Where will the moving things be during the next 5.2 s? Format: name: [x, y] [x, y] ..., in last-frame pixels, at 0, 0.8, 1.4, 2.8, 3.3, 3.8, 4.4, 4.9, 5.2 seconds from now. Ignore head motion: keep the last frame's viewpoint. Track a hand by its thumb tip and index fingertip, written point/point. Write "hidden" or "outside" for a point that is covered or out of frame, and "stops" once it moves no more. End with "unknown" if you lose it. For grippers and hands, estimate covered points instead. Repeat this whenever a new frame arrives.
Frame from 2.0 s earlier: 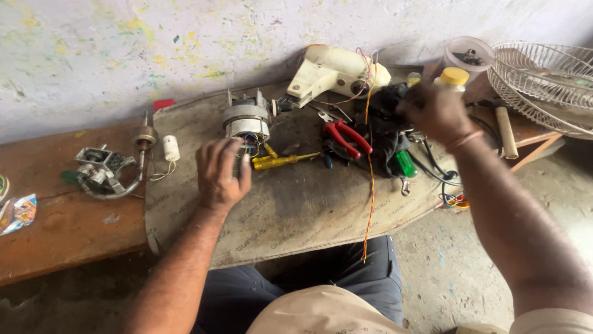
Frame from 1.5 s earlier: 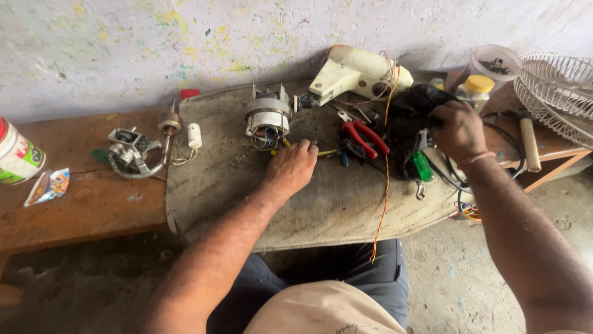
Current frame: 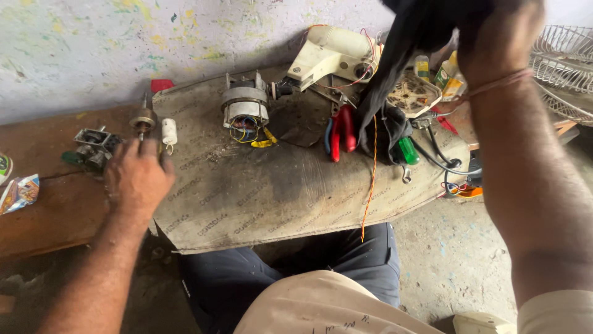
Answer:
black cloth rag: [408, 46] [357, 35] [235, 170] [288, 81] [292, 88] [299, 114] [308, 115] [307, 103] [304, 92]
metal fan motor: [245, 107] [245, 107] [245, 107] [256, 105] stops
left hand: [168, 158]/[155, 146] [327, 61]/[336, 61] [219, 173]/[226, 155] [255, 68]/[237, 70] [259, 68]/[243, 76] [269, 82]/[244, 76] [267, 81]/[246, 79] [269, 80]/[248, 79] [267, 81]/[243, 78]
right hand: outside [481, 27]/[496, 5] [255, 264]/[240, 229] [281, 98]/[268, 65] [289, 85]/[287, 81] [292, 101]/[278, 73] [290, 91]/[285, 79] [310, 78]/[310, 74] unknown

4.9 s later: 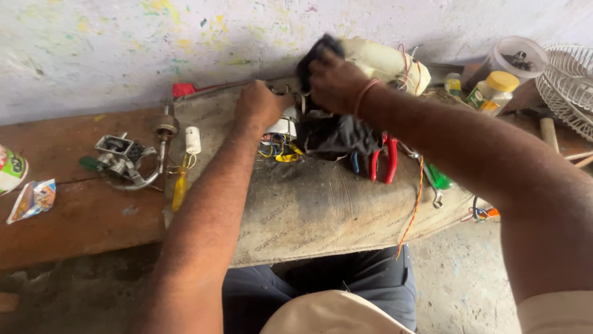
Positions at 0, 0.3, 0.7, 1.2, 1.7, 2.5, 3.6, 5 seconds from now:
black cloth rag: [334, 121] [329, 106] [324, 89] [352, 66] [391, 85] [350, 107] [406, 94] [349, 84]
left hand: [296, 97]/[273, 93] [294, 97]/[266, 90] [290, 98]/[268, 92] [292, 98]/[265, 91] [302, 90]/[291, 58] [307, 93]/[313, 85] [302, 88]/[312, 75] [316, 107]/[306, 84]

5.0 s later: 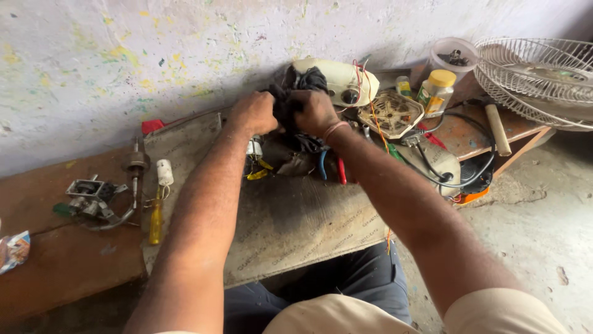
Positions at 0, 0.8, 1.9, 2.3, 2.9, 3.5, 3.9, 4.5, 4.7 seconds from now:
black cloth rag: [296, 107] [361, 158] [361, 158] [361, 158] [361, 158] [323, 194] [306, 203] [305, 189] [305, 191]
cream plastic fan stand: [335, 80] [335, 80] [335, 86] [339, 90] [339, 93] [325, 91] stops
metal fan motor: [253, 144] [255, 148] [245, 149] [246, 149] [249, 146] [243, 148] stops
left hand: [282, 129]/[271, 110] [280, 135]/[268, 117] [268, 126]/[263, 114] [266, 121]/[264, 107] [260, 107]/[266, 101] [252, 106]/[253, 102] [250, 112]/[252, 106] stops
right hand: [299, 110]/[291, 100] [386, 77]/[382, 73] [344, 33]/[361, 5] [330, 28]/[349, 26] [334, 74]/[341, 67] [371, 135]/[380, 137] [289, 113]/[285, 113] [268, 136]/[261, 126] [274, 143]/[266, 126]

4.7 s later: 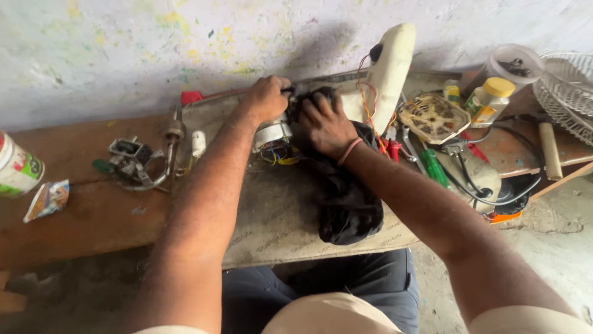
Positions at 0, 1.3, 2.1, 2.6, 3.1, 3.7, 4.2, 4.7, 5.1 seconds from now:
black cloth rag: [338, 181] [347, 184] [336, 182] [347, 170] [348, 181] [339, 183] [342, 180] stops
left hand: [288, 94]/[291, 84] [296, 95]/[299, 91] [287, 98]/[288, 67] [288, 96]/[289, 70] [286, 96]/[289, 68] [282, 102]/[284, 59] [285, 102]/[286, 62] stops
right hand: [308, 128]/[304, 111] [382, 109]/[393, 103] [305, 118]/[297, 90] [371, 84]/[365, 84] [317, 89]/[317, 77] [300, 101]/[300, 94] [304, 106]/[298, 92] [304, 116]/[301, 97] [303, 97]/[307, 92]

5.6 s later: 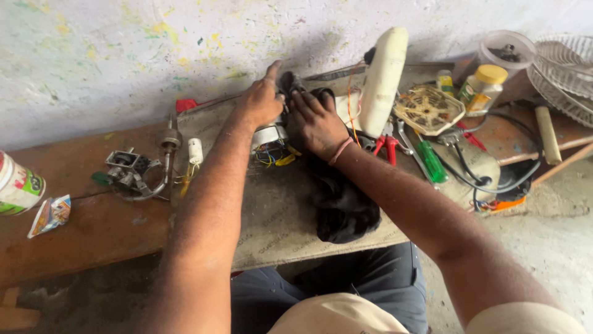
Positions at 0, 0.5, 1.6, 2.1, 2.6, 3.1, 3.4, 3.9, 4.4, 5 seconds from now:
black cloth rag: [338, 186] [350, 160] [338, 198] [353, 182] [349, 180] [339, 177] [339, 178] [338, 200] [341, 206] [339, 188]
left hand: [280, 98]/[275, 58] [307, 94]/[296, 58] [311, 140]/[318, 142] [317, 146]/[318, 132] [293, 121]/[292, 95] [285, 112]/[285, 99] [289, 114]/[288, 97] [296, 110]/[288, 79] [338, 215]/[340, 178] [188, 199]/[171, 192]
right hand: [299, 126]/[292, 100] [384, 110]/[381, 79] [424, 162]/[400, 141] [385, 136]/[372, 140] [353, 131]/[361, 88] [300, 119]/[300, 84] [312, 129]/[299, 104] [323, 181]/[322, 153] [405, 145]/[389, 147] [432, 210]/[425, 207]

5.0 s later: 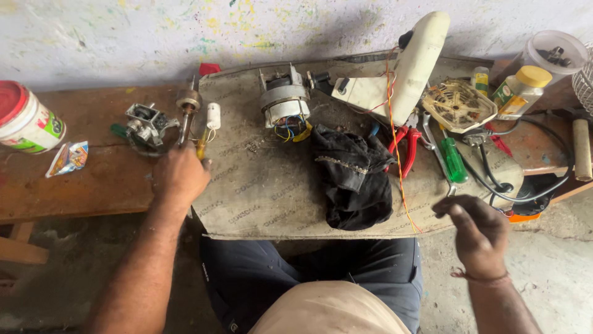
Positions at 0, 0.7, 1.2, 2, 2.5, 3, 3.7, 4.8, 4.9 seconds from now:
yellow-handled screwdriver: [201, 149] [328, 176] [390, 113] [355, 119] [365, 122] [354, 119] [355, 117] [351, 124] [355, 118]
metal fan motor: [284, 100] [284, 100] [300, 101] [293, 110] stops
left hand: [208, 161]/[193, 152] [339, 219]/[356, 193] [311, 78]/[315, 45] [319, 89]/[325, 67] stops
right hand: [454, 209]/[446, 205] [319, 182]/[324, 143] [350, 83]/[347, 76] [337, 96]/[339, 94] [342, 92]/[345, 93] [338, 95]/[343, 97] [337, 94]/[342, 95] [336, 101]/[339, 98] [337, 97]/[340, 93]

